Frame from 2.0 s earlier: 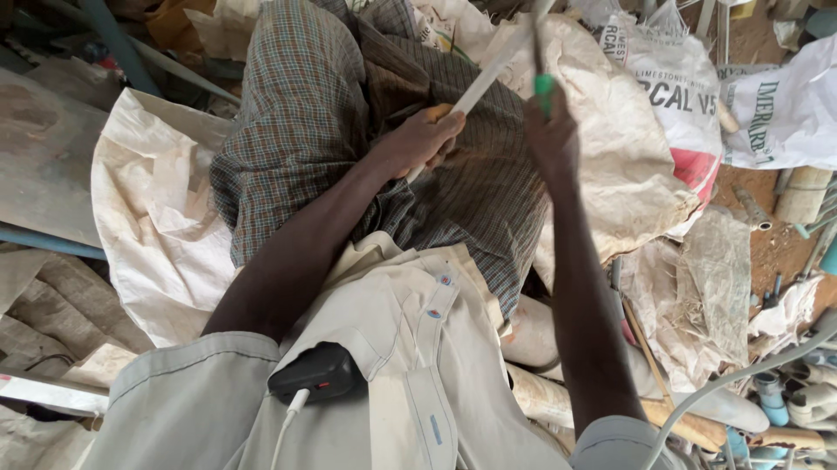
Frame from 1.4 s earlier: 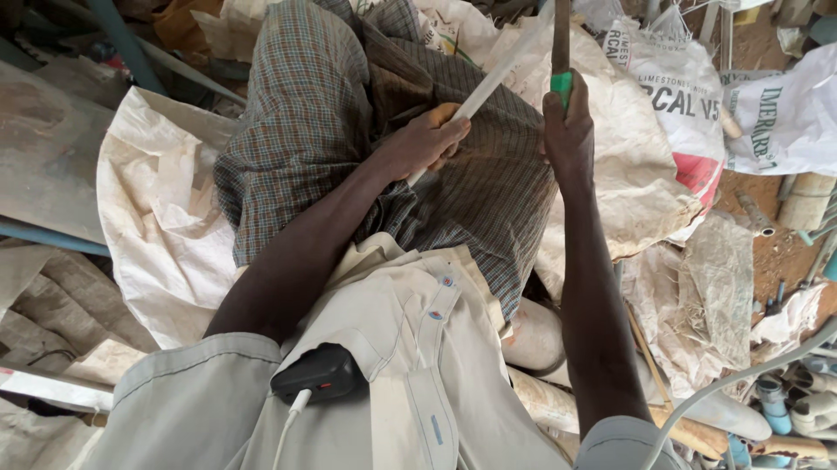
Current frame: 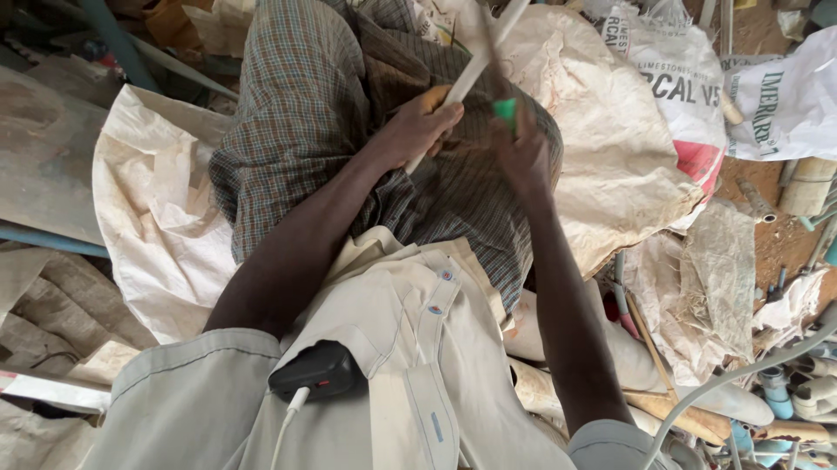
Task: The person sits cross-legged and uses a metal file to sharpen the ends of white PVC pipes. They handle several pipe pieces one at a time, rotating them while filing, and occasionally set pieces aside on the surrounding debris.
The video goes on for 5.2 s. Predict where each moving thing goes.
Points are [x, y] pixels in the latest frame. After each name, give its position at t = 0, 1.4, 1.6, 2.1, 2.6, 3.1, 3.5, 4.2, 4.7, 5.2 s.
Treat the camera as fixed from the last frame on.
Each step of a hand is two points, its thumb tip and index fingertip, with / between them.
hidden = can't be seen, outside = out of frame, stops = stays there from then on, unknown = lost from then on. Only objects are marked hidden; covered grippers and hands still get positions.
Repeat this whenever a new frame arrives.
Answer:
green-handled metal blade tool: [498, 81] [459, 93] [533, 66] [527, 69] [499, 80] [452, 111] [460, 112] [528, 109] [568, 106] [611, 107]
straight white PVC pipe: [471, 74] [461, 57] [473, 72] [469, 68] [464, 60] [437, 16] [453, 1] [414, 45] [418, 73] [452, 94]
left hand: [460, 107]/[460, 97] [455, 103]/[451, 86] [457, 117]/[451, 85] [455, 114]/[446, 82] [453, 108]/[442, 74] [444, 72]/[437, 38] [449, 79]/[447, 55] [449, 96]/[450, 72] [424, 94]/[427, 80] [412, 99]/[412, 65]
right hand: [500, 114]/[507, 100] [477, 135]/[479, 122] [517, 103]/[522, 95] [509, 111]/[515, 103] [484, 126]/[484, 123] [438, 156]/[430, 147] [441, 151]/[433, 143] [486, 133]/[492, 128] [519, 132]/[532, 116] [561, 131]/[578, 107]

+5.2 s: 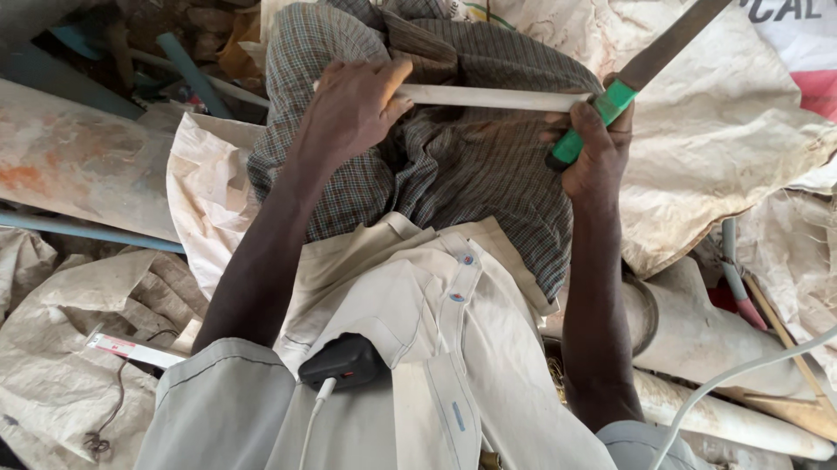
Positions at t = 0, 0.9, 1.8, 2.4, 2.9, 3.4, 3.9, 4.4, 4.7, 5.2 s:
green-handled metal blade tool: [641, 70] [499, 123] [506, 97] [497, 103] [488, 98] [494, 106] [512, 90] [513, 89] [549, 58] [519, 72]
straight white PVC pipe: [455, 95] [473, 59] [494, 47] [495, 46] [480, 51] [470, 55] [476, 68] [485, 69] [484, 65] [477, 61]
left hand: [414, 108]/[410, 76] [452, 85]/[464, 98] [464, 77]/[475, 91] [467, 89]/[466, 73] [461, 102]/[454, 74] [462, 96]/[454, 75] [470, 104]/[464, 90] [471, 104]/[472, 100] [467, 96]/[471, 105] [466, 99]/[466, 98]
right hand: [582, 110]/[603, 79] [516, 155]/[519, 129] [516, 127]/[520, 99] [523, 124]/[529, 98] [504, 123]/[507, 86] [517, 123]/[520, 94] [520, 119]/[529, 86] [520, 112]/[536, 81] [544, 93]/[559, 66] [527, 102]/[536, 75]

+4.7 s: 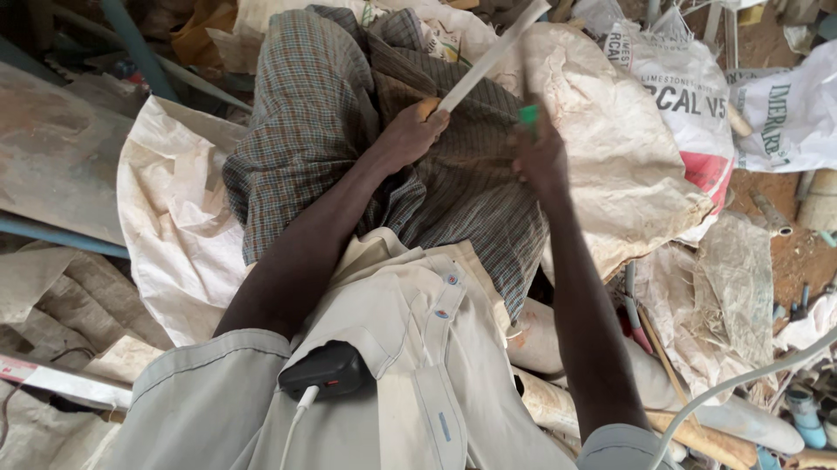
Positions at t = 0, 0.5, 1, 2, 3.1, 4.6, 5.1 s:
green-handled metal blade tool: [527, 89] [500, 97] [460, 117] [479, 115] [551, 85] [518, 97] [508, 100]
straight white PVC pipe: [467, 84] [463, 78] [460, 80] [462, 84] [457, 91] [444, 91] [461, 98]
left hand: [448, 110]/[448, 119] [450, 114]/[447, 112] [444, 106]/[443, 100] [447, 109]/[448, 111] [442, 119]/[431, 89] [436, 121]/[428, 101] [443, 123]/[443, 121]
right hand: [520, 120]/[533, 97] [505, 126]/[514, 102] [471, 153]/[477, 121] [488, 139]/[492, 122] [541, 114]/[552, 97] [508, 132]/[513, 119] [492, 136]/[497, 124]

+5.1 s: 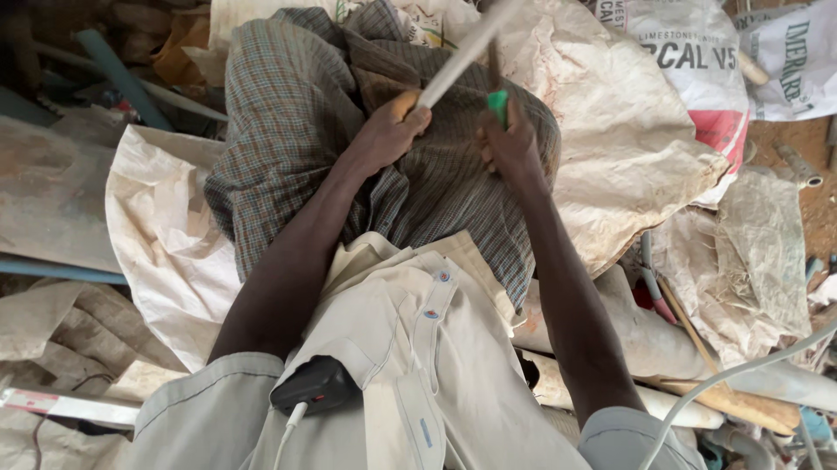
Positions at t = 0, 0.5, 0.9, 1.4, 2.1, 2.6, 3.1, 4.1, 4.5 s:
green-handled metal blade tool: [496, 73] [490, 79] [482, 84] [454, 105] [454, 107] [443, 106] [454, 111] [568, 106] [603, 149]
straight white PVC pipe: [445, 78] [419, 73] [426, 74] [426, 75] outside hidden hidden hidden hidden
left hand: [428, 108]/[430, 104] [423, 99]/[417, 91] [425, 103]/[422, 93] [422, 97]/[423, 85] [345, 47]/[351, 48] outside outside [371, 32]/[357, 14] outside
right hand: [482, 114]/[488, 100] [477, 128]/[482, 110] [474, 127]/[477, 115] [452, 143]/[460, 120] [455, 147]/[465, 124] [448, 151]/[459, 124] [452, 151]/[467, 123] [561, 137]/[535, 132] [581, 174]/[581, 163]

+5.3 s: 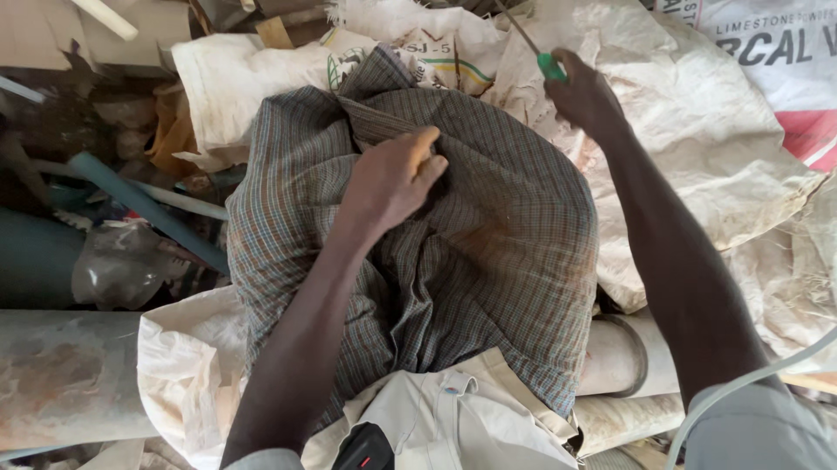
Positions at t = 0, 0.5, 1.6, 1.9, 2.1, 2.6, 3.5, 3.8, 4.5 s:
green-handled metal blade tool: [534, 47] [513, 12] outside outside outside outside [578, 121] [617, 259] [748, 411]
L-shaped PVC pipe with elbow joint: hidden hidden hidden hidden hidden hidden [473, 100] [531, 235] [668, 374]
left hand: [445, 161]/[433, 130] [446, 158]/[436, 126] [433, 146]/[422, 115] [431, 150]/[417, 119] [431, 149]/[419, 119] [428, 143]/[416, 114] [460, 176]/[434, 123] [495, 259]/[482, 188] [665, 388]/[658, 345]
right hand: [549, 77]/[554, 52] [520, 29]/[526, 28] [503, 9]/outside [492, 12]/[498, 5] unknown

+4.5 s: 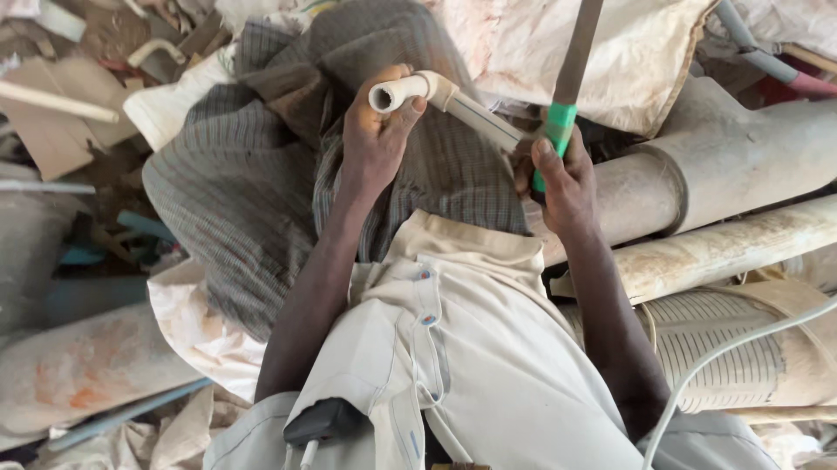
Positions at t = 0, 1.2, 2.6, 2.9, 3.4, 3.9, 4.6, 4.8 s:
green-handled metal blade tool: [569, 81] [613, 235] [587, 243] [636, 234] [631, 243] [586, 250] [672, 182] [680, 183]
L-shaped PVC pipe with elbow joint: [441, 91] [571, 209] [577, 205] [572, 197] [574, 196] [572, 194] [623, 202] [621, 200]
left hand: [424, 101]/[411, 70] [575, 215]/[568, 193] [567, 216]/[563, 197] [536, 202]/[532, 187] [531, 205]/[529, 194] [538, 200]/[538, 189] [573, 187]/[582, 167] [565, 186]/[573, 167]
right hand: [547, 141]/[540, 120] [598, 281]/[612, 254] [583, 289]/[597, 263] [614, 288]/[633, 262] [589, 292]/[616, 265] [585, 291]/[593, 269] [638, 230]/[634, 202] [631, 231]/[634, 202]

